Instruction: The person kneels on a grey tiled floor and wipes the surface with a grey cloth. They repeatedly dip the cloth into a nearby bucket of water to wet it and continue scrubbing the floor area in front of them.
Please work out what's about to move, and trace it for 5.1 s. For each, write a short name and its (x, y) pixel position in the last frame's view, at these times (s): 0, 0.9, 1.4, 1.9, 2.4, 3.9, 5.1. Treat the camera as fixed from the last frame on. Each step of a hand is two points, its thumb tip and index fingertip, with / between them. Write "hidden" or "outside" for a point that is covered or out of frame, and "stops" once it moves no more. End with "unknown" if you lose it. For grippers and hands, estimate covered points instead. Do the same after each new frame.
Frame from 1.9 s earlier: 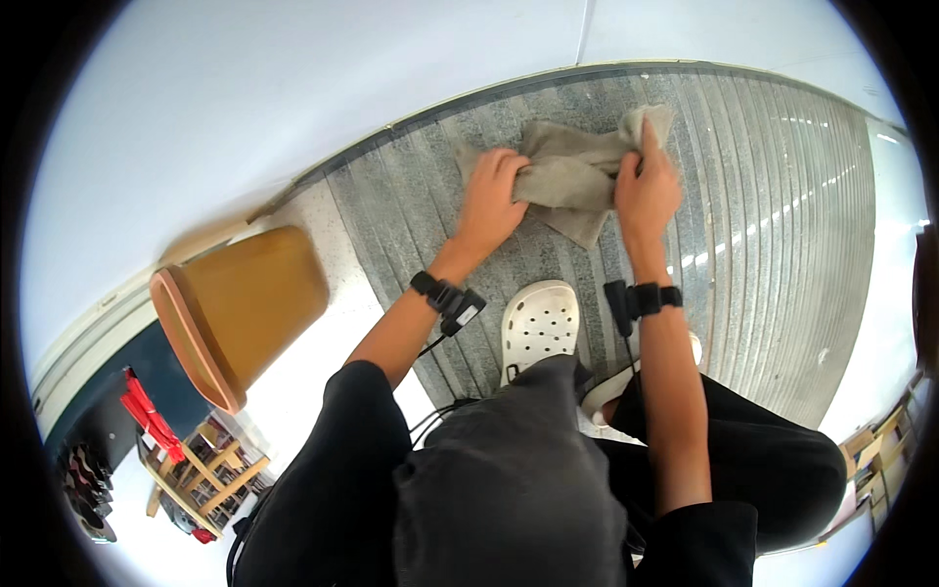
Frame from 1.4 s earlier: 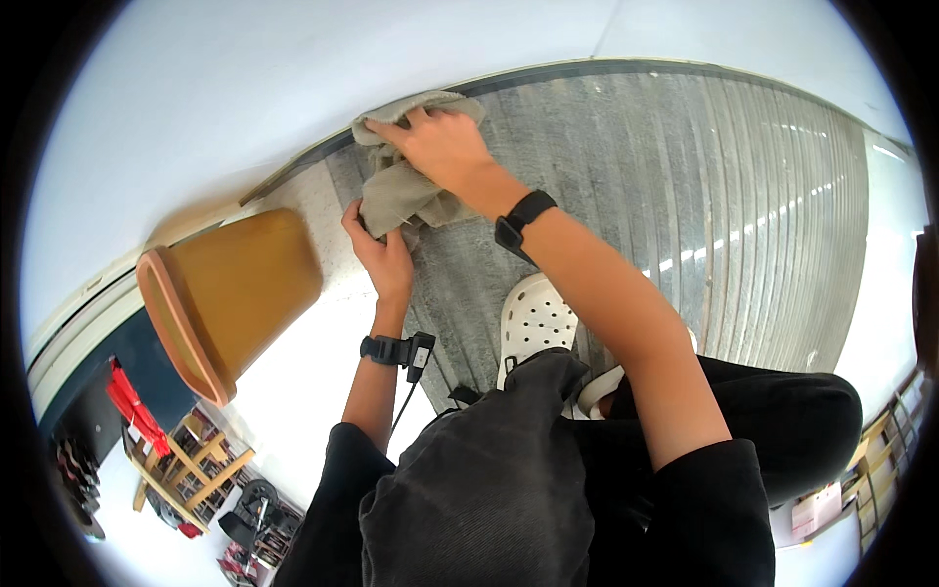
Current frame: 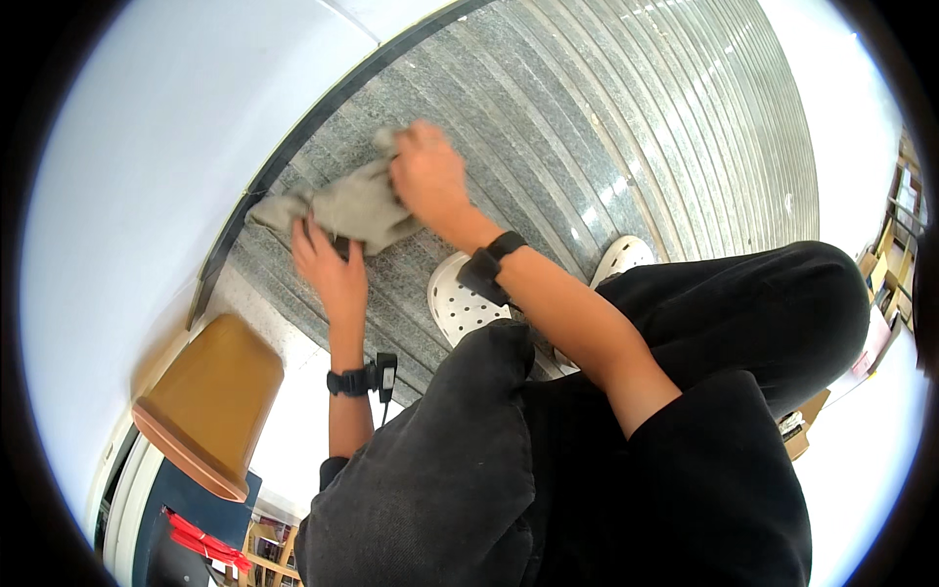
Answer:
grey cloth: (352, 204) (507, 153) (372, 150) (417, 178) (373, 185) (316, 218) (431, 123)
left hand: (353, 236)/(311, 211) (480, 173)/(476, 135) (364, 186)/(329, 157) (395, 196)/(376, 177) (361, 203)/(339, 186) (299, 243)/(280, 228) (432, 144)/(400, 104)
right hand: (405, 163)/(403, 142) (541, 153)/(549, 144) (409, 86)/(405, 65) (454, 123)/(452, 103) (401, 128)/(386, 104) (331, 183)/(301, 171) (467, 101)/(447, 69)

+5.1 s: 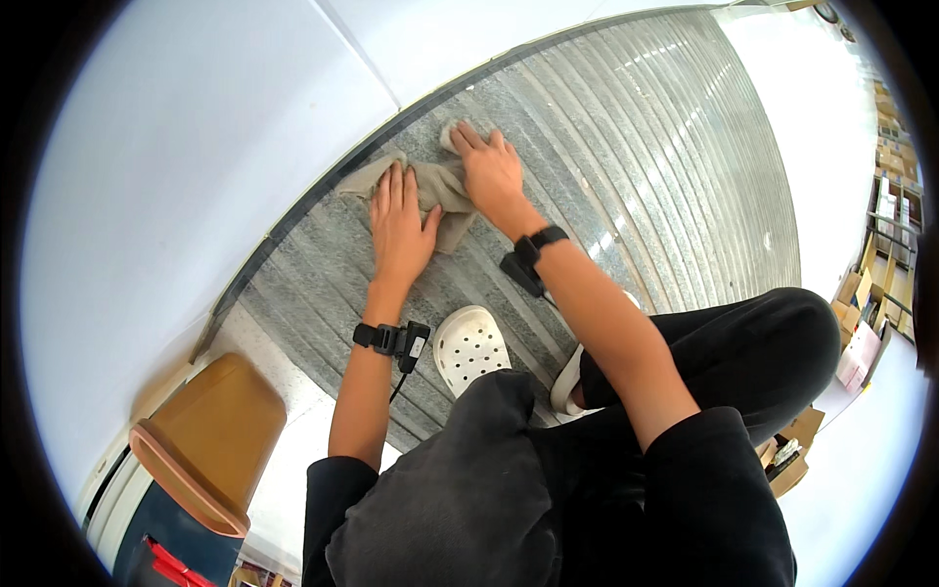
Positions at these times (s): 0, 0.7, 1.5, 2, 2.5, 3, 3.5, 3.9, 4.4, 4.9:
grey cloth: (437, 186) (462, 146) (475, 184) (561, 240) (480, 142) (585, 264) (558, 237) (496, 177) (537, 224) (541, 212)
left hand: (438, 206)/(410, 167) (477, 168)/(442, 130) (466, 206)/(454, 168) (538, 253)/(541, 220) (458, 137)/(472, 112) (555, 259)/(572, 239) (536, 226)/(552, 207) (466, 175)/(472, 147) (517, 220)/(532, 195) (510, 214)/(518, 188)
right hand: (470, 166)/(453, 135) (494, 92)/(511, 85) (510, 176)/(515, 155) (615, 231)/(629, 228) (500, 117)/(504, 122) (636, 265)/(647, 270) (605, 234)/(604, 244) (548, 154)/(547, 159) (578, 215)/(599, 236) (597, 199)/(599, 202)

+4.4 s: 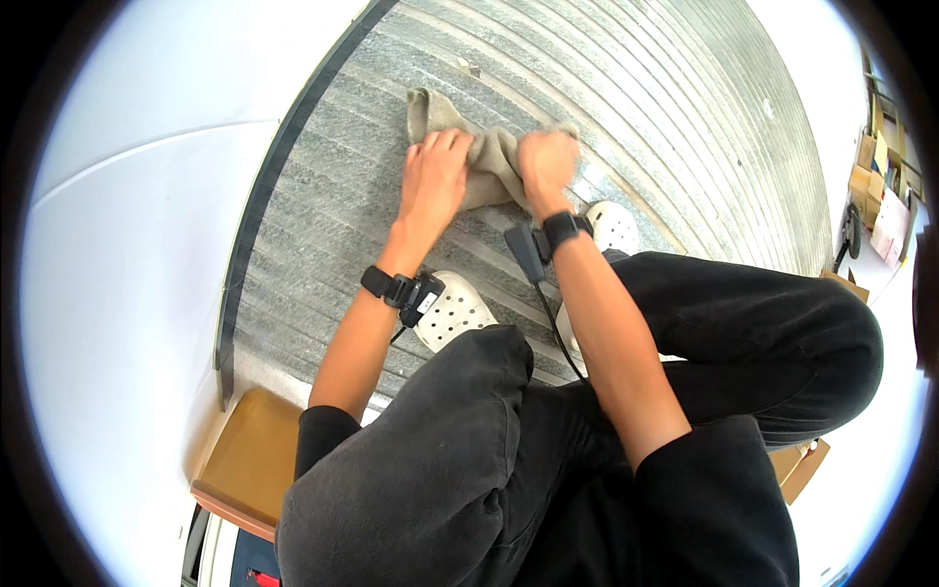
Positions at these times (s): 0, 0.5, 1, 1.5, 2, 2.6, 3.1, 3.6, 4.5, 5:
grey cloth: (487, 158) (484, 146) (461, 131) (372, 270) (373, 243) (383, 132) (420, 153) (457, 137) (439, 117) (450, 96)
left hand: (460, 165)/(465, 133) (448, 162)/(445, 132) (433, 147)/(426, 121) (367, 331)/(360, 312) (373, 275)/(349, 246) (370, 156)/(351, 127) (397, 176)/(389, 146) (423, 132)/(406, 95) (385, 89)/(394, 64) (410, 54)/(406, 29)
right hand: (534, 133)/(567, 147) (544, 110)/(551, 112) (496, 98)/(496, 105) (381, 222)/(358, 188) (390, 193)/(367, 184) (390, 86)/(371, 69) (455, 119)/(451, 103) (519, 107)/(537, 106) (470, 76)/(488, 76) (481, 91)/(524, 92)

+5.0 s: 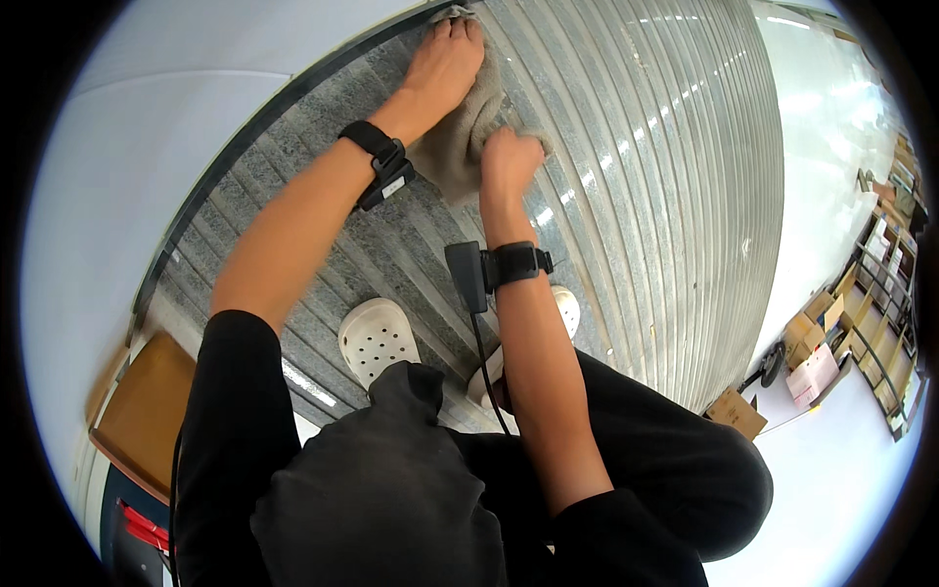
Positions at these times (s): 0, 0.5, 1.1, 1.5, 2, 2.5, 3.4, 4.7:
grey cloth: (469, 120) (462, 137) (461, 146) (463, 144) (233, 215) (142, 514) (309, 213) (534, 202)
left hand: (456, 59)/(469, 32) (457, 86)/(487, 61) (474, 94)/(506, 73) (461, 104)/(488, 82) (216, 228)/(179, 198) (149, 531)/(140, 546) (230, 318)/(215, 307) (507, 225)/(503, 202)
right hand: (501, 131)/(540, 148) (492, 131)/(509, 140) (488, 117)/(483, 104) (482, 135)/(475, 114) (251, 222)/(204, 185) (134, 515)/(118, 505) (335, 68)/(254, 45) (546, 205)/(603, 187)

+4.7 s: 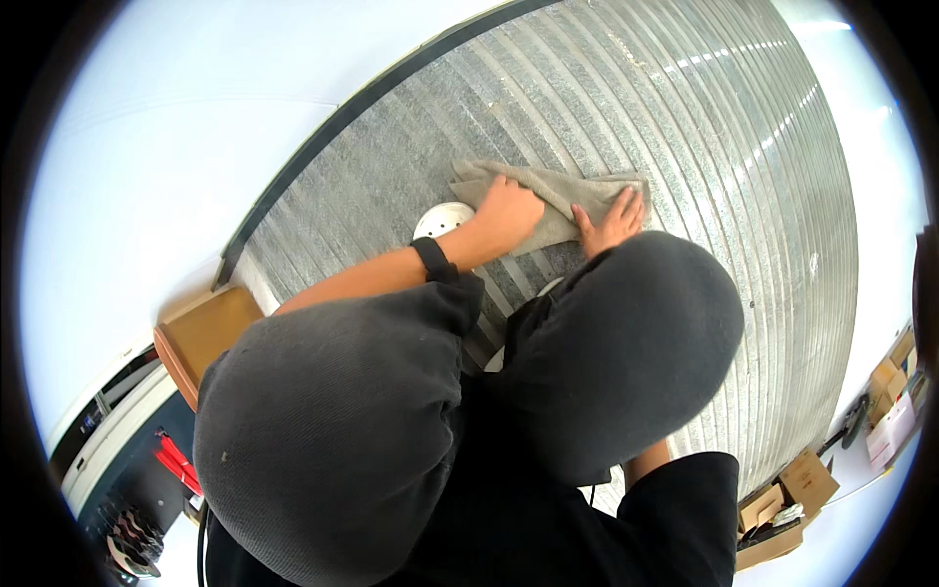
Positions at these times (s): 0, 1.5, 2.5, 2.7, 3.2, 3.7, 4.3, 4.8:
grey cloth: (555, 203) (482, 148) (523, 171) (531, 178) (473, 103) (507, 148) (467, 97) (438, 133)
left hand: (524, 220)/(523, 201) (458, 186)/(463, 142) (492, 189)/(510, 159) (502, 189)/(525, 154) (444, 123)/(467, 82) (467, 169)/(498, 131) (437, 118)/(459, 91) (402, 171)/(420, 148)
right hand: (571, 208)/(628, 189) (493, 129)/(473, 86) (559, 177)/(552, 143) (579, 176)/(570, 139) (499, 84)/(483, 57) (540, 142)/(530, 116) (493, 86)/(482, 59) (450, 119)/(439, 94)

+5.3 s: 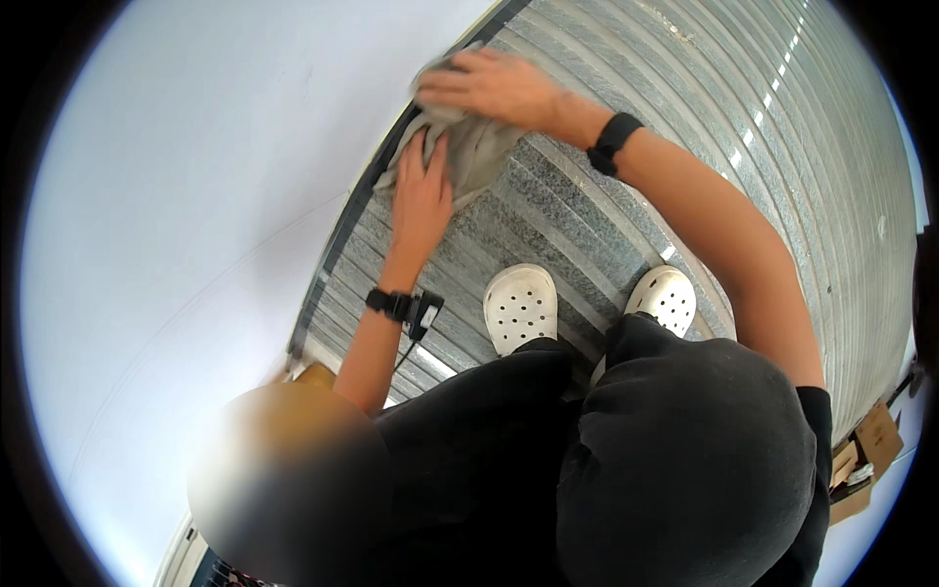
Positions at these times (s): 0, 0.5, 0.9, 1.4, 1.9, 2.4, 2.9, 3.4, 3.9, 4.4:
grey cloth: (462, 139) (434, 164) (426, 194) (531, 71) (620, 235) (558, 151) (590, 189) (581, 179) (555, 173) (540, 162)
left hand: (441, 174)/(446, 136) (432, 206)/(438, 181) (427, 237)/(420, 205) (495, 114)/(517, 84) (572, 260)/(609, 243) (508, 156)/(550, 132) (552, 230)/(577, 200) (561, 204)/(573, 171) (533, 211)/(533, 178) (524, 182)/(525, 140)
right hand: (471, 98)/(430, 91) (451, 158)/(411, 141) (416, 174)/(376, 176) (570, 34)/outside (654, 229)/(679, 179) (596, 141)/(589, 92) (634, 171)/(639, 125) (613, 157)/(600, 118) (615, 182)/(603, 134) (585, 175)/(571, 129)

